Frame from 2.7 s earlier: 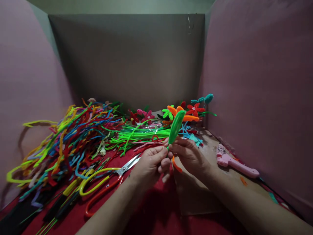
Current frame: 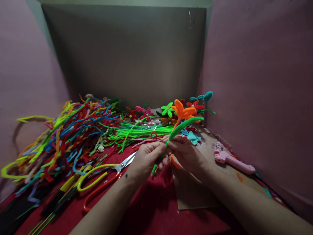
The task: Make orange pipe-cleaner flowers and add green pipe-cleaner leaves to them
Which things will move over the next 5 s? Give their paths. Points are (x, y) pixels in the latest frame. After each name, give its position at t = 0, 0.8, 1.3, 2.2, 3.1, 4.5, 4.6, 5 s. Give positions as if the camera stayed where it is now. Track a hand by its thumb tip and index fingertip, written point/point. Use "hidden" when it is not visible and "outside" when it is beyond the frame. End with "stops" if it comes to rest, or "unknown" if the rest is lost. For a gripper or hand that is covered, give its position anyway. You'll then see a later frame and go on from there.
orange pipe-cleaner flower with green leaf: (179, 121) (178, 124) (173, 121) (176, 124) (175, 121) (177, 122) (176, 120) (179, 123)
left hand: (168, 146)/(170, 154) (166, 148)/(167, 153) (164, 145)/(165, 149) (163, 149)/(165, 151) (167, 148)/(167, 154) (165, 147)/(166, 153) (165, 146)/(165, 151) (166, 150)/(166, 154)

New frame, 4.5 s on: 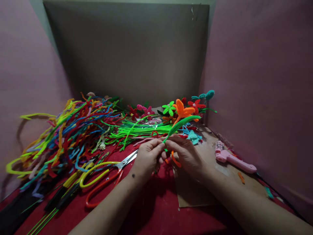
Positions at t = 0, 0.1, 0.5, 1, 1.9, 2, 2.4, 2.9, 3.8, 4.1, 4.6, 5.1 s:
orange pipe-cleaner flower with green leaf: (179, 120) (178, 119) (180, 122) (178, 118) (182, 119) (185, 121) (181, 118) (179, 116) (182, 113) (178, 117) (167, 121) (166, 119)
left hand: (166, 145)/(167, 151) (166, 144)/(167, 149) (167, 148)/(167, 151) (168, 147)/(170, 151) (169, 146)/(169, 154) (168, 147)/(168, 153) (168, 145)/(169, 149) (168, 146)/(172, 149) (168, 145)/(170, 150) (166, 143)/(164, 141) (169, 143)/(165, 147) (166, 143)/(169, 145)
right hand: (167, 143)/(166, 145) (167, 142)/(166, 145) (167, 141)/(168, 145) (168, 145)/(165, 143) (168, 143)/(165, 145) (168, 142)/(167, 145) (168, 144)/(166, 145) (168, 145)/(163, 144) (168, 144)/(165, 147) (168, 141)/(171, 148) (162, 149)/(162, 154) (163, 154)/(160, 157)

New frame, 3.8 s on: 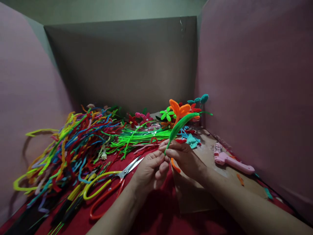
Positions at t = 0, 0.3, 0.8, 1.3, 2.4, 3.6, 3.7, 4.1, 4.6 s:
orange pipe-cleaner flower with green leaf: (178, 121) (175, 125) (163, 129) (162, 128) (158, 129) (153, 136) stops
left hand: (166, 153)/(168, 158) (164, 151)/(163, 148) (167, 151)/(164, 155) (164, 152)/(167, 153) (160, 154)/(161, 156) (162, 160)/(162, 163) (162, 161)/(164, 159) (160, 159)/(162, 158) (162, 164)/(160, 166)
right hand: (166, 152)/(163, 155) (166, 149)/(169, 156) (161, 158)/(160, 162) (162, 163)/(159, 166) (158, 163)/(155, 169) (157, 171)/(155, 181) (158, 172)/(154, 181) (161, 168)/(151, 178) (158, 172)/(155, 183)

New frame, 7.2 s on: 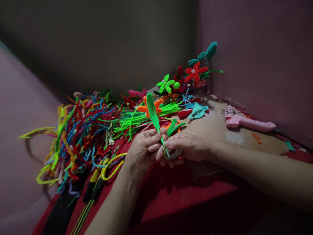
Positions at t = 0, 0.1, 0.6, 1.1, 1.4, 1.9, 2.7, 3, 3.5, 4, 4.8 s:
orange pipe-cleaner flower with green leaf: (154, 117) (155, 115) (150, 118) (149, 120) (148, 119) (154, 121) (168, 128) stops
scissors with red and yellow handles: (112, 166) (112, 166) (112, 166) (112, 166) (112, 166) (112, 166) (112, 166) (128, 161) (119, 179) (157, 213) (166, 204)
left hand: (163, 134)/(167, 132) (163, 136)/(167, 130) (164, 135)/(166, 133) (164, 133)/(164, 134) (164, 134)/(163, 142) (163, 143)/(165, 145) (148, 142)/(149, 144) (121, 171)/(123, 165) (118, 191)/(116, 172) outside/(173, 231) (176, 226)/(183, 220)
right hand: (165, 145)/(158, 160) (166, 149)/(160, 163) (164, 143)/(160, 160) (166, 144)/(165, 157) (165, 133)/(161, 156) (166, 156)/(173, 166) (181, 152)/(181, 158) (181, 151)/(182, 158) (177, 148)/(180, 156) (176, 144)/(183, 154) (178, 148)/(182, 153)

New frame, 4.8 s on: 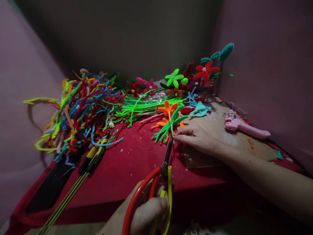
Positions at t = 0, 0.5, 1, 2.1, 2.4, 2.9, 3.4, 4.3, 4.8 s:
orange pipe-cleaner flower with green leaf: (170, 117) (170, 117) (170, 117) (170, 117) (170, 117) (170, 117) (170, 117) (162, 104) (156, 93)
scissors with red and yellow handles: (159, 181) (165, 177) hidden (123, 143) stops
small white spool with holes: hidden hidden hidden (183, 135) (187, 132) (202, 136) (204, 134) (207, 132) (207, 132)
left hand: (164, 202)/(170, 200) (168, 196)/(169, 178) unknown
right hand: (177, 138)/(179, 144) (178, 141)/(180, 147) (178, 140)/(181, 145) (183, 129)/(181, 138) (185, 124)/(183, 136) (200, 125)/(193, 136) (201, 128)/(198, 125) (171, 141)/(174, 145) (173, 140)/(170, 144)

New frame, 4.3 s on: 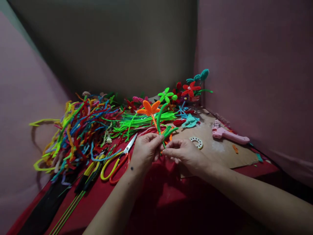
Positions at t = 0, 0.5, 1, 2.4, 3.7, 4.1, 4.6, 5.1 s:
orange pipe-cleaner flower with green leaf: (155, 120) (148, 112) (141, 105) (154, 111) (153, 122) (150, 125) (154, 126) (155, 127)
left hand: (165, 135)/(162, 144) (158, 135)/(157, 142) (150, 127)/(147, 128) (140, 149)/(150, 147) (133, 126)/(135, 121) (139, 124)/(145, 133) (151, 131)/(153, 139) (150, 131)/(153, 143)
right hand: (163, 152)/(166, 156) (164, 151)/(162, 154) (148, 136)/(150, 143) (158, 130)/(158, 138) (158, 139)/(162, 144) (160, 136)/(161, 141) (158, 140)/(158, 145) (158, 140)/(156, 144)

